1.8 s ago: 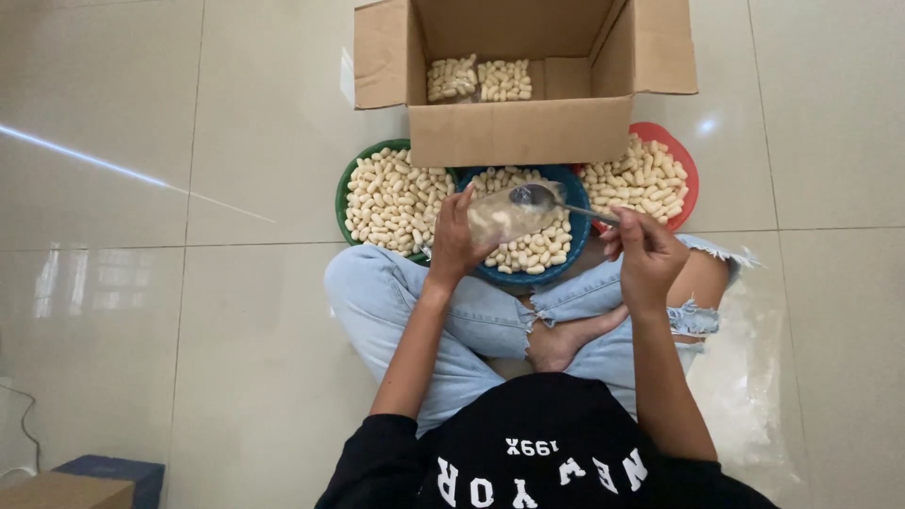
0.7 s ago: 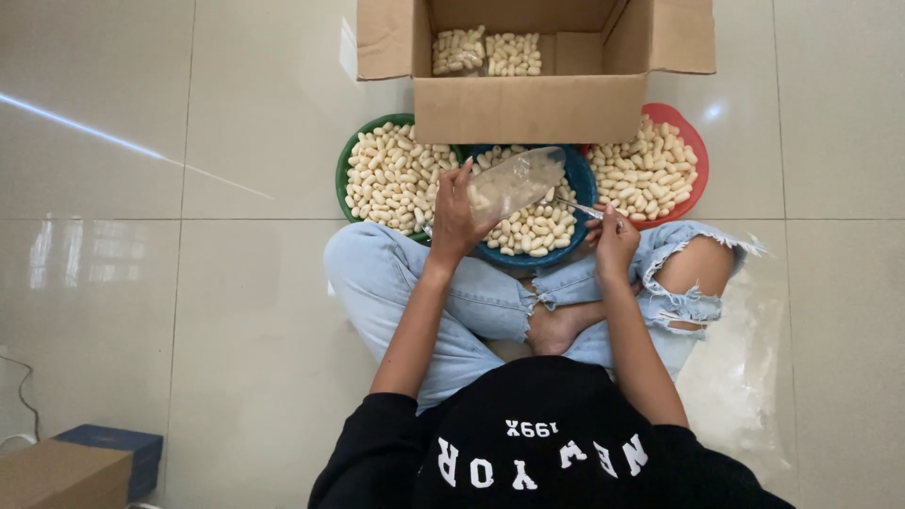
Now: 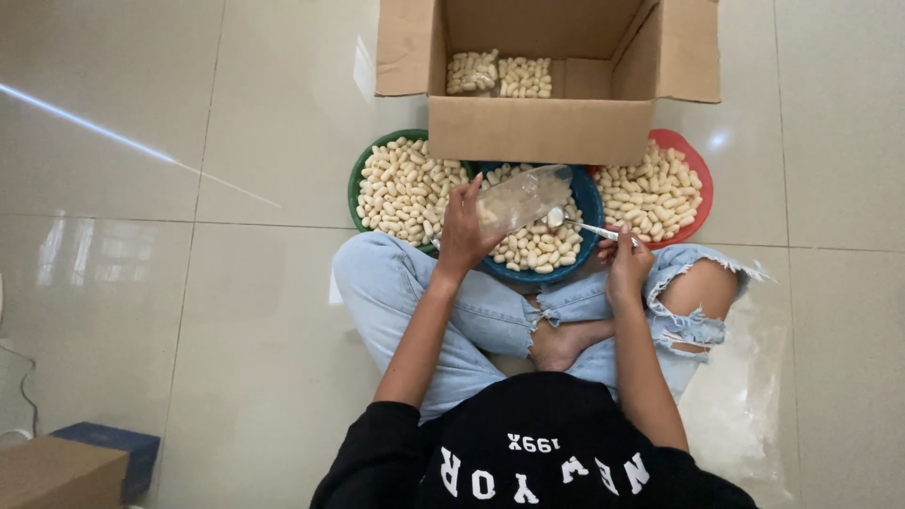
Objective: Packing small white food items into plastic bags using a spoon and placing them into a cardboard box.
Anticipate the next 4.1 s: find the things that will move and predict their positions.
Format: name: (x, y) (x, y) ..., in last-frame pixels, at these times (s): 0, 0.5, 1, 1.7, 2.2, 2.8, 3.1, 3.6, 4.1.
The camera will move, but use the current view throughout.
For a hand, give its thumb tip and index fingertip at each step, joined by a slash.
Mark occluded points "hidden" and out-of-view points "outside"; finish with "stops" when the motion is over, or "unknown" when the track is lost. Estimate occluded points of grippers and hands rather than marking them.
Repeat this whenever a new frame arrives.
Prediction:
right hand: (630, 224)/(612, 232) (620, 227)/(606, 231) (613, 229)/(602, 224) (596, 224)/(587, 223) (606, 227)/(599, 223) (612, 226)/(600, 223) (605, 227)/(598, 223) (616, 222)/(605, 224) (606, 222)/(594, 223)

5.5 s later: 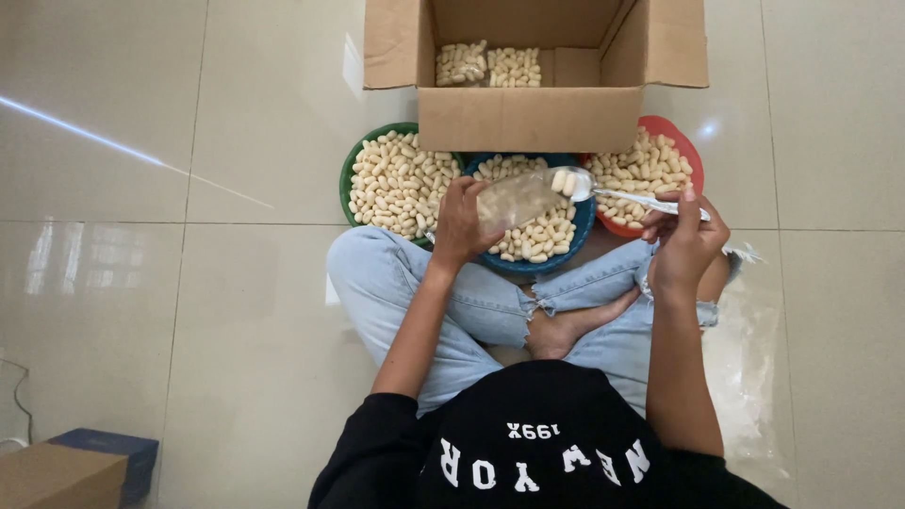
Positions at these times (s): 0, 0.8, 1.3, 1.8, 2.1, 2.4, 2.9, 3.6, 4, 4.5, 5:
clear plastic bag of white snacks: (516, 201) (475, 176) (501, 185) (505, 187) stops
metal spoon: (628, 197) (584, 213) (567, 211) (551, 221) (558, 220) (559, 223) (567, 213) (563, 219) (563, 221) (565, 220) (569, 216)
left hand: (503, 226)/(488, 182) (493, 204)/(460, 172) (498, 217)/(476, 171) (498, 221)/(478, 173) stops
right hand: (693, 189)/(665, 195) (617, 210)/(600, 213) (605, 217)/(589, 214) (586, 219)/(572, 219) (595, 220)/(579, 220) (594, 223)/(579, 222) (589, 224)/(581, 216) (595, 223)/(581, 219) (593, 223)/(579, 220) (597, 222)/(583, 218) (605, 221)/(591, 218)

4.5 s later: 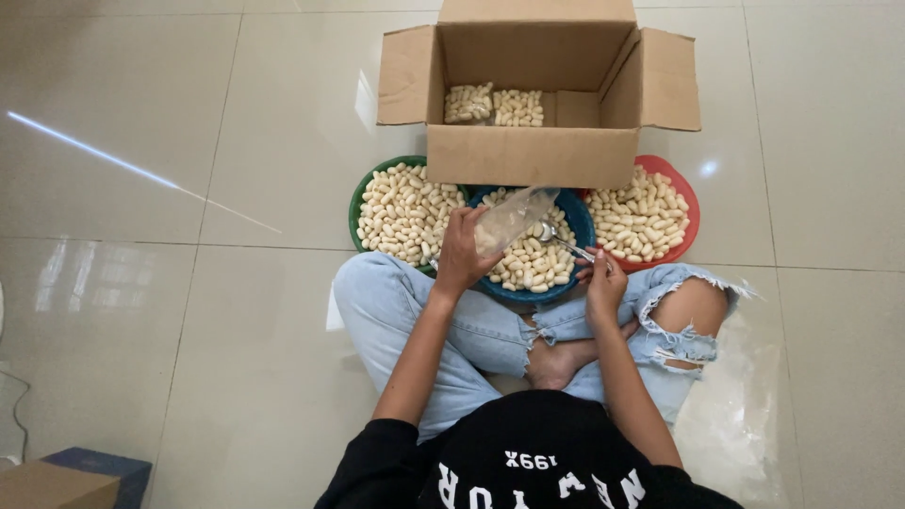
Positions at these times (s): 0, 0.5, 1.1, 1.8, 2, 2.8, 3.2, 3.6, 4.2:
clear plastic bag of white snacks: (512, 221) (512, 220) (517, 219) (513, 220) (513, 219) (468, 204) (493, 206) (510, 214) (523, 223)
metal spoon: (571, 247) (576, 245) (634, 220) (630, 217) (602, 229) (582, 232) (572, 240) (585, 236) (639, 229)
left hand: (505, 252)/(488, 206) (506, 252)/(488, 205) (508, 253)/(488, 208) (508, 251)/(484, 212) (507, 252)/(484, 211) (492, 227)/(455, 202) (499, 240)/(471, 203) (503, 247)/(480, 209) (508, 256)/(487, 221)
right hand: (603, 251)/(589, 246) (611, 250)/(597, 246) (687, 225)/(667, 221) (686, 238)/(666, 229) (639, 240)/(625, 236) (614, 242)/(602, 238) (609, 243)/(593, 240) (626, 242)/(608, 239) (705, 231)/(676, 232)

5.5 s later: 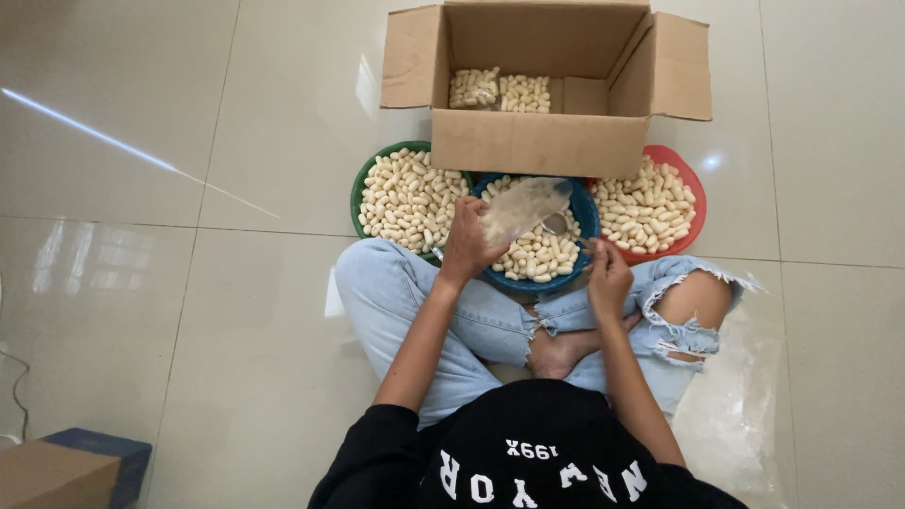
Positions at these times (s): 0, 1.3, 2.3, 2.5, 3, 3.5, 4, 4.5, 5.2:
metal spoon: (574, 238) (573, 237) (608, 224) (639, 213) (590, 225) (640, 212) (582, 228) (572, 243) (573, 237)
right hand: (601, 244)/(591, 243) (609, 240)/(595, 239) (651, 231)/(634, 229) (695, 219)/(674, 217) (631, 224)/(618, 225) (694, 232)/(678, 224) (613, 232)/(602, 228) (591, 239)/(580, 239) (608, 236)/(593, 235)

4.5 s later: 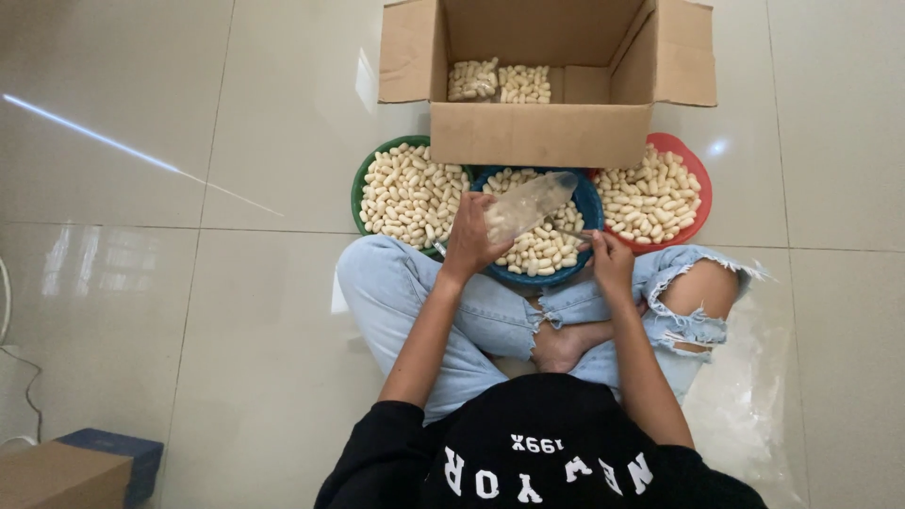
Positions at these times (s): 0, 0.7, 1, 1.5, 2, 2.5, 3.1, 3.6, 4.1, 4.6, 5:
clear plastic bag of white snacks: (527, 206) (515, 198) (516, 197) (518, 199) (523, 204) (531, 218) (482, 203) (468, 169) (538, 156) (539, 162) (587, 178)
metal spoon: (575, 235) (577, 228) (575, 228) (565, 228) (634, 216) (607, 227) (627, 213) (556, 233) stops
left hand: (513, 239)/(495, 198) (507, 231)/(485, 195) (507, 231)/(485, 195) (510, 232)/(488, 197) (515, 232)/(488, 202) (520, 243)/(500, 207) (504, 212)/(477, 185) (457, 178)/(456, 153) (545, 217)/(526, 142) (548, 234)/(536, 194) (566, 269)/(558, 202)
right hand: (595, 229)/(583, 230) (612, 227)/(597, 226) (609, 226)/(594, 226) (601, 225)/(586, 223) (693, 216)/(671, 214) (659, 220)/(640, 220) (672, 236)/(662, 228) (605, 259)/(616, 245) (569, 244)/(592, 222) (572, 243)/(598, 211) (593, 233)/(608, 234)

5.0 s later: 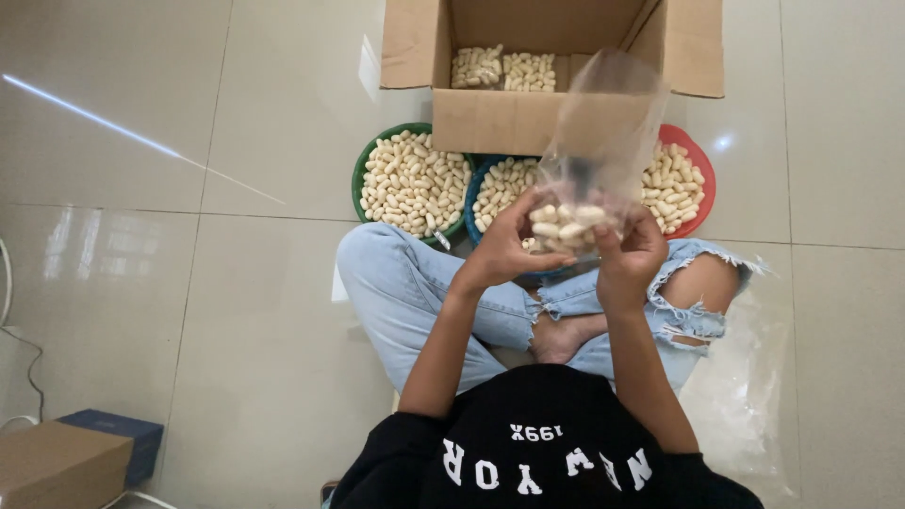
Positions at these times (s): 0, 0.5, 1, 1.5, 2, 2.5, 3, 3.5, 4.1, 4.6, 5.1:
clear plastic bag of white snacks: (594, 170) (608, 172) (645, 184) (638, 196) (650, 204) (638, 195) (571, 188) (582, 193) (596, 144) (609, 152) (618, 144)
left hand: (570, 262)/(563, 193) (563, 251)/(555, 191) (570, 259)/(578, 227) (574, 263)/(578, 233) (579, 276)/(589, 250) (570, 227)/(577, 214) (558, 187)/(545, 175) (533, 164)/(523, 147) (586, 241)/(578, 206) (548, 204)/(561, 175) (591, 215)/(576, 172)
right hand: (598, 226)/(613, 227) (608, 217)/(628, 202) (668, 193)/(693, 165) (685, 230)/(685, 143) (730, 165)/(728, 166) (696, 179)/(698, 173) (561, 250)/(576, 197) (563, 253)/(578, 207) (585, 235)/(615, 172) (588, 234)/(611, 182) (619, 198)/(617, 183)

